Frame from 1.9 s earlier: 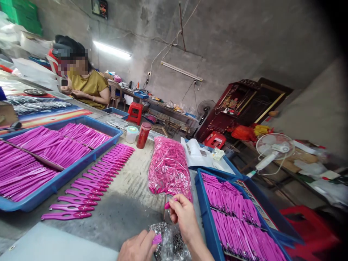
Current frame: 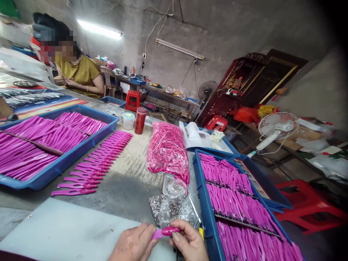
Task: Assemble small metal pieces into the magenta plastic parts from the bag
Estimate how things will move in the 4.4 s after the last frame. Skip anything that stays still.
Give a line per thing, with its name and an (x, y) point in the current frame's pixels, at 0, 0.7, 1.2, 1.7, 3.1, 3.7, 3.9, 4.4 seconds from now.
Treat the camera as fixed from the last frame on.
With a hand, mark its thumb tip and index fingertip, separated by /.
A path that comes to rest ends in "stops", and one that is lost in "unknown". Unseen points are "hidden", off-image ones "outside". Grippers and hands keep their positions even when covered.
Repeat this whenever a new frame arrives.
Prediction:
long magenta plastic handle: (157, 234) (156, 236) (156, 238) (157, 241) (160, 245) (160, 240) (159, 238) (155, 228)
small glossy dark pink plastic cap: (170, 231) (170, 235) (170, 236) (167, 242) (166, 247) (168, 241) (167, 238) (162, 229)
left hand: (152, 237)/(155, 237) (154, 239)/(154, 243) (156, 240)/(153, 247) (157, 244)/(154, 251) (159, 247)/(158, 247) (158, 239)/(157, 242) (158, 238)/(156, 241) (154, 229)/(153, 234)
right hand: (174, 232)/(171, 228) (174, 237)/(170, 233) (173, 239)/(170, 233) (167, 249)/(163, 241) (165, 254)/(160, 246) (166, 251)/(163, 237) (172, 248)/(167, 234) (178, 210)/(174, 214)

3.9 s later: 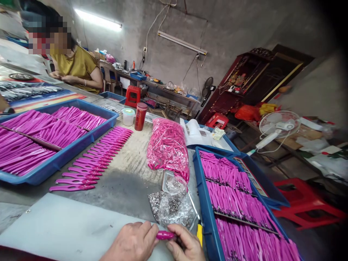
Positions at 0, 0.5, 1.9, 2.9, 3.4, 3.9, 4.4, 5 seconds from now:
long magenta plastic handle: (158, 235) (154, 225) (155, 227) stops
small glossy dark pink plastic cap: (166, 235) (161, 225) (161, 226) (160, 228) (159, 230) (159, 229) (161, 227) (161, 228)
left hand: (157, 235)/(155, 238) (153, 225)/(152, 230) (152, 228)/(151, 233) (153, 229)/(152, 234) (151, 232)/(152, 235) (153, 230)/(152, 235) (153, 226)/(152, 232) (153, 227)/(152, 233)
right hand: (170, 244)/(166, 230) (178, 207)/(173, 211) (177, 206)/(174, 211) (168, 220)/(168, 232) (167, 224)/(163, 235) (168, 221)/(167, 230) (180, 205)/(176, 211) (180, 206)/(175, 209)

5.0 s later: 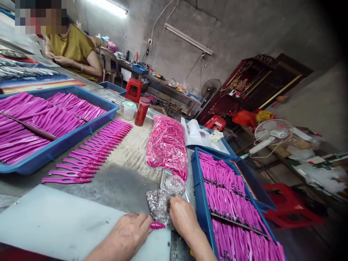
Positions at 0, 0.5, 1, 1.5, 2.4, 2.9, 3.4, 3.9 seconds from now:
right hand: (176, 205)/(171, 207) (177, 202)/(173, 209) (176, 203)/(174, 212) (175, 203)/(174, 213) (175, 206)/(174, 215) (163, 226)/(159, 236) stops

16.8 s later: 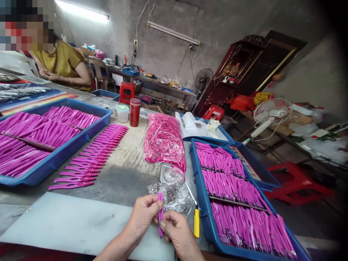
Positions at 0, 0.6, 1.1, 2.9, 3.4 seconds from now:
long magenta plastic handle: (160, 214) (162, 195) (162, 198) (164, 215) (156, 197)
left hand: (165, 202)/(159, 211) (161, 198)/(162, 207) (162, 200)/(158, 211) (163, 214)/(163, 218) (151, 198)/(153, 198)
right hand: (158, 218)/(161, 226) (165, 200)/(161, 199) (164, 198)/(159, 202) unknown

